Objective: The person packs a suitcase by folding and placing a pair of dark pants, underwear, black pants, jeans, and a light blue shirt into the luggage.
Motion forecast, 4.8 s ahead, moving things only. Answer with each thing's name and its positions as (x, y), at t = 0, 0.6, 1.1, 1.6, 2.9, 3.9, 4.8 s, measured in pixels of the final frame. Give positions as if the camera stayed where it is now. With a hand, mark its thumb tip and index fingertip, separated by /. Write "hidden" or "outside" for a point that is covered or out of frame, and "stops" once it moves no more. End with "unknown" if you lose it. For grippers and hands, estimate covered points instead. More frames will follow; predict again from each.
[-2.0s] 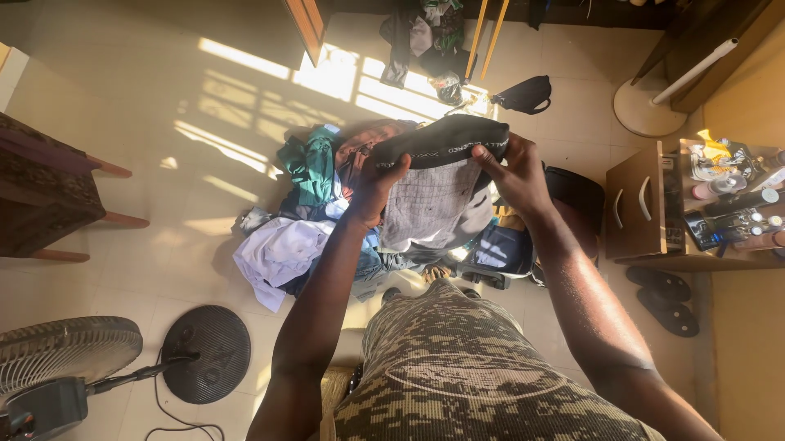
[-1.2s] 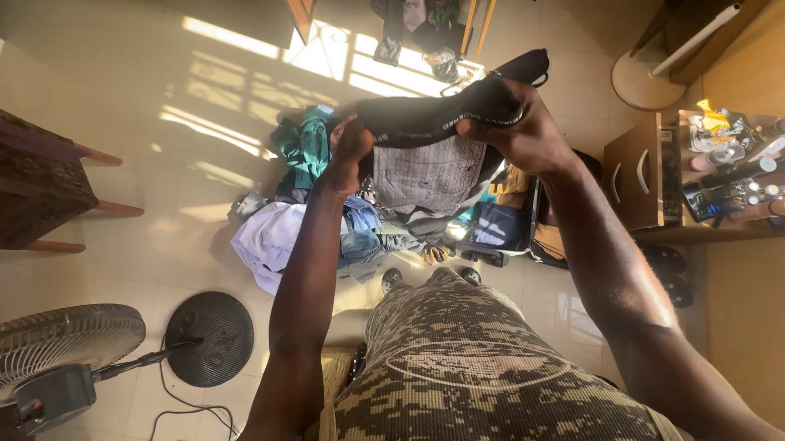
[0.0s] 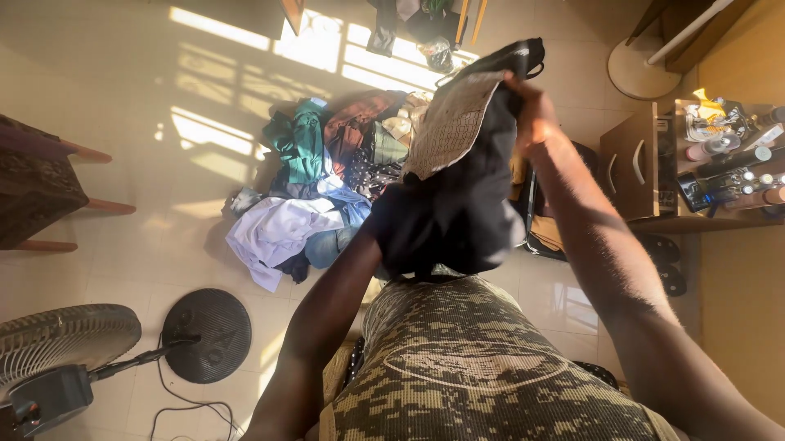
black pants: (460, 184) (420, 164) (420, 182) (432, 167) (433, 164) (433, 157) (469, 179)
left hand: (433, 209)/(445, 176) (442, 201)/(446, 177) (384, 157)/(396, 154) (363, 150)/(380, 142) (400, 155)/(384, 112) (387, 161)/(388, 143) (417, 188)/(439, 185)
right hand: (508, 74)/(494, 75) (488, 182)/(473, 142) (471, 151)/(474, 135) (469, 147)/(471, 132) (475, 147)/(479, 101) (481, 144)/(470, 123) (508, 86)/(506, 87)

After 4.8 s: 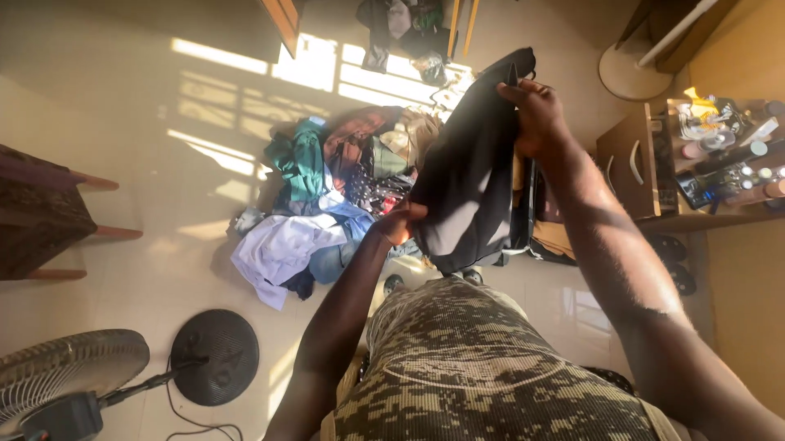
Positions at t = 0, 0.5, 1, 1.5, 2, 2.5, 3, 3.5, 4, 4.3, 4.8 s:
black pants: (469, 178) (450, 189) (441, 165) (460, 138) (449, 150) (442, 169) (425, 175) (446, 210) (459, 201) (494, 207) (569, 211)
left hand: (419, 189)/(440, 185) (396, 163)/(434, 167) (421, 202)/(416, 169) (382, 140)/(387, 133) (379, 135)/(382, 119) (394, 157)/(386, 134) (359, 154)/(387, 147) (420, 205)/(430, 208) (430, 190)/(434, 179) (456, 182)/(467, 178) (539, 188)/(549, 197)
right hand: (501, 85)/(499, 86) (522, 132)/(466, 133) (467, 165)/(464, 140) (498, 145)/(492, 128) (502, 107)/(492, 91) (511, 101)/(477, 105) (462, 150)/(464, 149) (492, 171)/(489, 189) (508, 167)/(505, 192) (540, 190)/(516, 191) (604, 213)/(603, 211)

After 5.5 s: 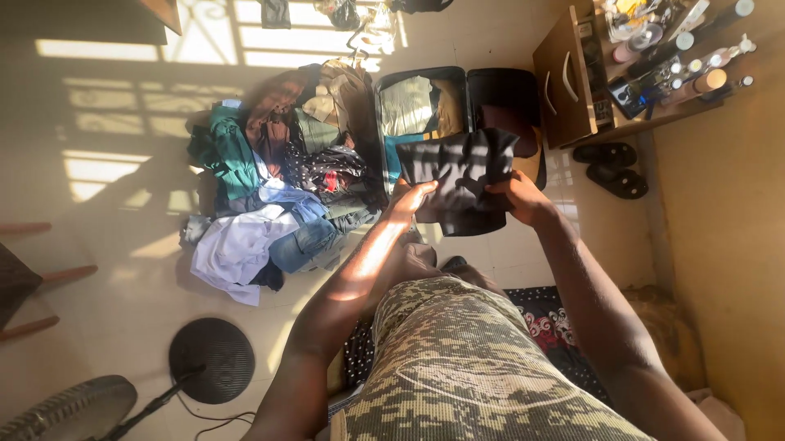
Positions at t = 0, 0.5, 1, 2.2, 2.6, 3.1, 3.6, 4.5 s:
black pants: (459, 179) (458, 154) (487, 120) (458, 93) (449, 85) (452, 97) (444, 104) (432, 103)
left hand: (433, 182)/(419, 187) (442, 144)/(440, 154) (475, 103)/(462, 109) (441, 100)/(430, 89) (447, 111)/(432, 93) (444, 103)/(447, 83) (438, 121)/(437, 83) (444, 108)/(434, 93)
right hand: (489, 183)/(487, 176) (489, 143)/(491, 135) (525, 102)/(523, 94) (475, 97)/(475, 78) (470, 110)/(472, 103) (446, 102)/(452, 83) (441, 100)/(456, 82) (450, 101)/(456, 85)

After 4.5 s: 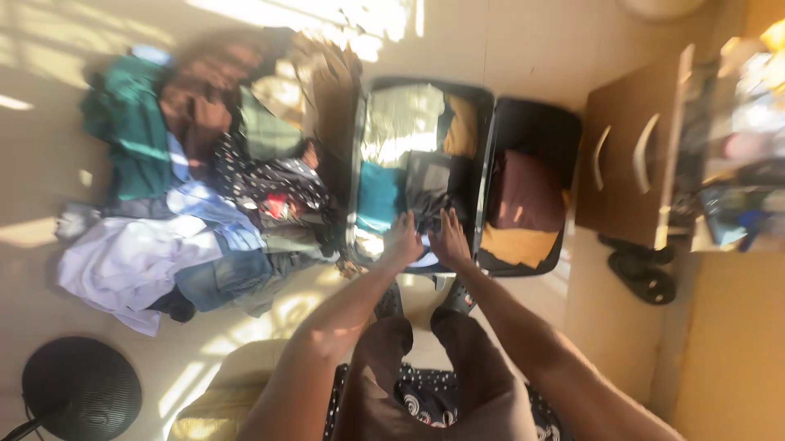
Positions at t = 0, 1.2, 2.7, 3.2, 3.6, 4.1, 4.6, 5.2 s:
blue jeans: (227, 282) (227, 282) (227, 282) (227, 282) (227, 282) (227, 282) (245, 252) (238, 266)
left hand: (419, 236)/(409, 209) outside outside outside outside (169, 300)/(176, 292) (232, 268)/(219, 264) (223, 272)/(229, 267)
right hand: (429, 232)/(444, 208) outside outside outside (14, 350)/(13, 323) (174, 282)/(179, 264) (254, 260)/(260, 241) (256, 275)/(259, 280)

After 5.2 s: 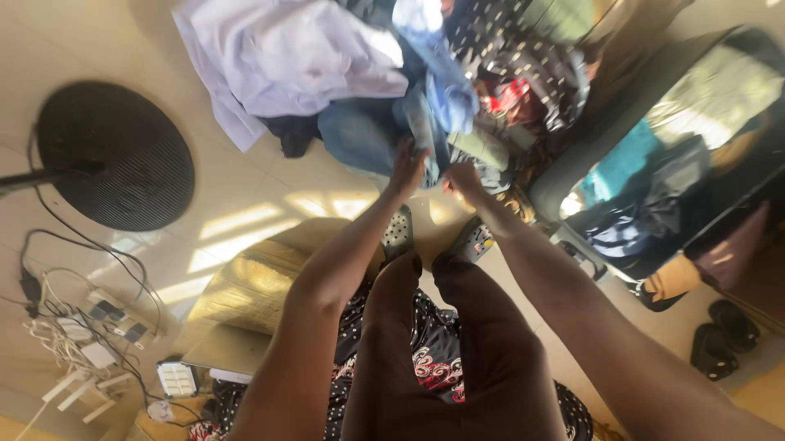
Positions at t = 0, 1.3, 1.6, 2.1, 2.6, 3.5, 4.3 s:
left hand: (427, 153)/(425, 147) outside unknown

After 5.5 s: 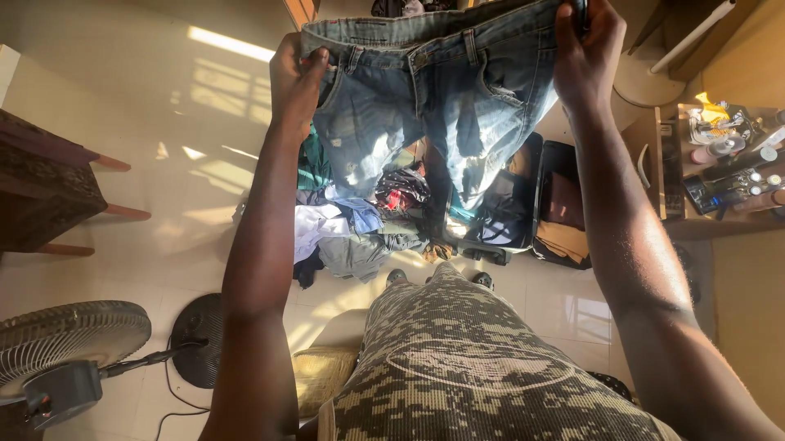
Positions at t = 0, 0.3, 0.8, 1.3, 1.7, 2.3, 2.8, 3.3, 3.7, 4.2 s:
blue jeans: (429, 98) (442, 92) (435, 103) (436, 120) (425, 132) (425, 195) (445, 177) (469, 147) (460, 182) (422, 178)
left hand: (324, 47)/(321, 45) (354, 66)/(339, 51) (350, 70)/(340, 67) (385, 84)/(394, 78) (423, 130)/(421, 119) (391, 184)/(398, 181) (418, 195)/(416, 186) (445, 168)/(473, 173) (447, 152)/(470, 153) (388, 137)/(400, 134)
right hand: (563, 1)/(566, 24) outside/(573, 16) (556, 4)/(554, 15) (475, 75)/(478, 69) (429, 145)/(422, 126) (445, 184)/(447, 148) (458, 146)/(465, 142) (493, 60)/(496, 42) (526, 71)/(484, 84) (487, 145)/(462, 125)

